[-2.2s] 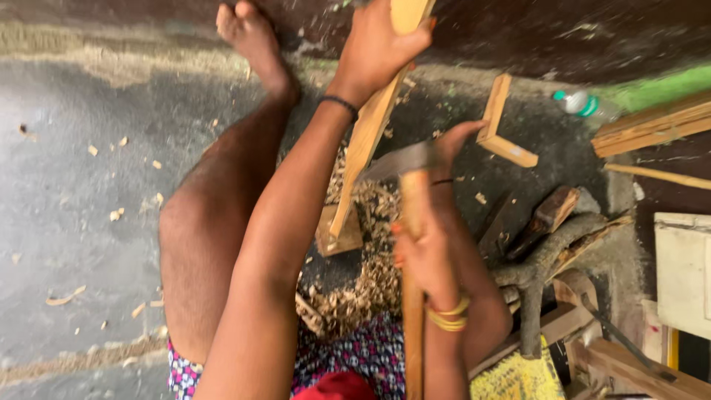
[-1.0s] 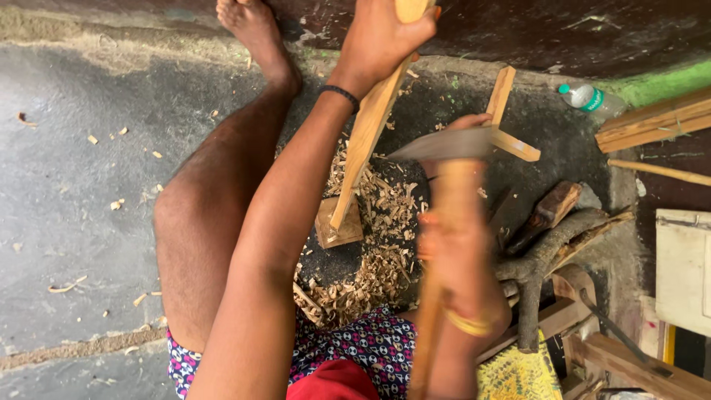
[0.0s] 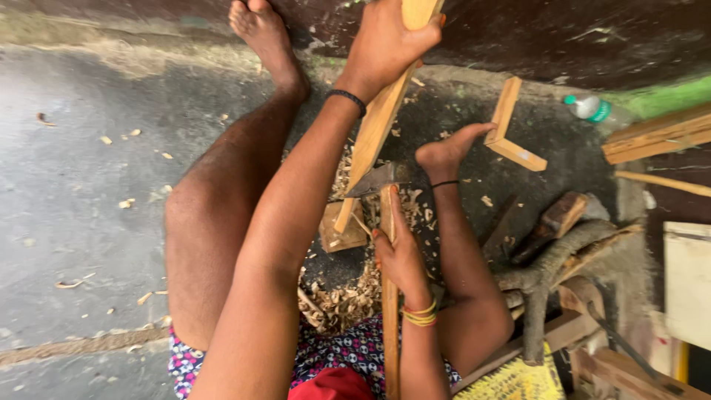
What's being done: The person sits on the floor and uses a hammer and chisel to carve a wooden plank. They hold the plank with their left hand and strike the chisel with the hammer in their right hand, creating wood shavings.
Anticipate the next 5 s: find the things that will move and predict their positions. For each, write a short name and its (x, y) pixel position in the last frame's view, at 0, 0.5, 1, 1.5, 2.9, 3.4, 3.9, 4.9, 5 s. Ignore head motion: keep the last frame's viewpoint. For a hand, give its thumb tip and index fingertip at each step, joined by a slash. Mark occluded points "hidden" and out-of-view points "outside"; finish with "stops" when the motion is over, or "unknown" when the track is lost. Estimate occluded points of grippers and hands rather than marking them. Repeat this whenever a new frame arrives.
wooden-handled adze hammer: (390, 250) (470, 230) (427, 234) (388, 252) (421, 244) (452, 232) (380, 271) (390, 253) (423, 236)
left hand: (437, 18)/(425, 15) (434, 17)/(425, 19) (433, 13)/outside (442, 16)/(430, 10) (434, 16)/(419, 21) (431, 16)/(424, 8) (433, 26)/(426, 13) (433, 9)/outside (429, 10)/outside
right hand: (379, 234)/(397, 185) (446, 223)/(497, 171) (410, 225)/(435, 180) (376, 234)/(391, 188) (397, 229)/(430, 181) (435, 224)/(480, 179) (365, 252)/(375, 212) (376, 238)/(394, 198) (409, 226)/(440, 180)

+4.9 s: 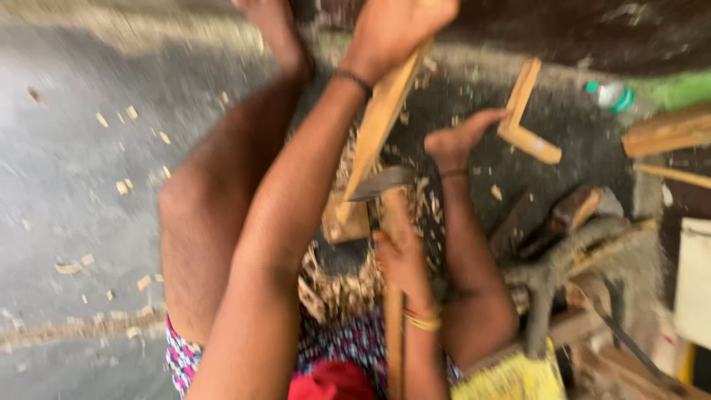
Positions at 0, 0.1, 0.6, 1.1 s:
wooden-handled adze hammer: (394, 253) (429, 237) (383, 260) (473, 250)
left hand: (447, 7)/outside (442, 8)/outside (450, 12)/outside (441, 14)/(430, 7)
right hand: (381, 238)/(401, 198) (415, 227)/(448, 181) (372, 248)/(386, 204) (455, 241)/(508, 196)

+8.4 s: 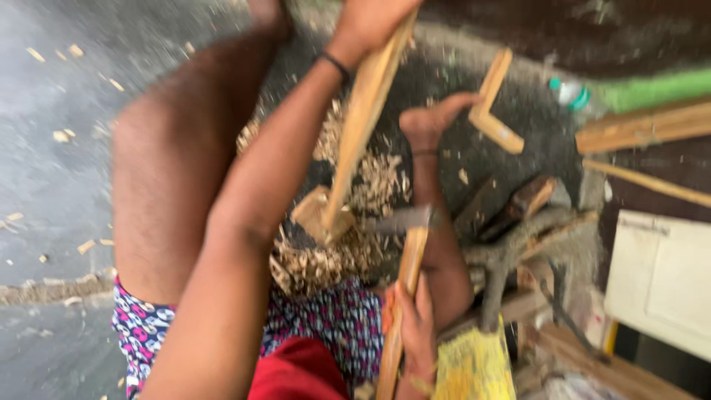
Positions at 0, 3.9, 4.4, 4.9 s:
wooden-handled adze hammer: (404, 289) (423, 262) (371, 276) (393, 258)
right hand: (398, 284)/(399, 287) (412, 266)/(416, 247) (363, 257)/(370, 247) (383, 249)/(394, 234)

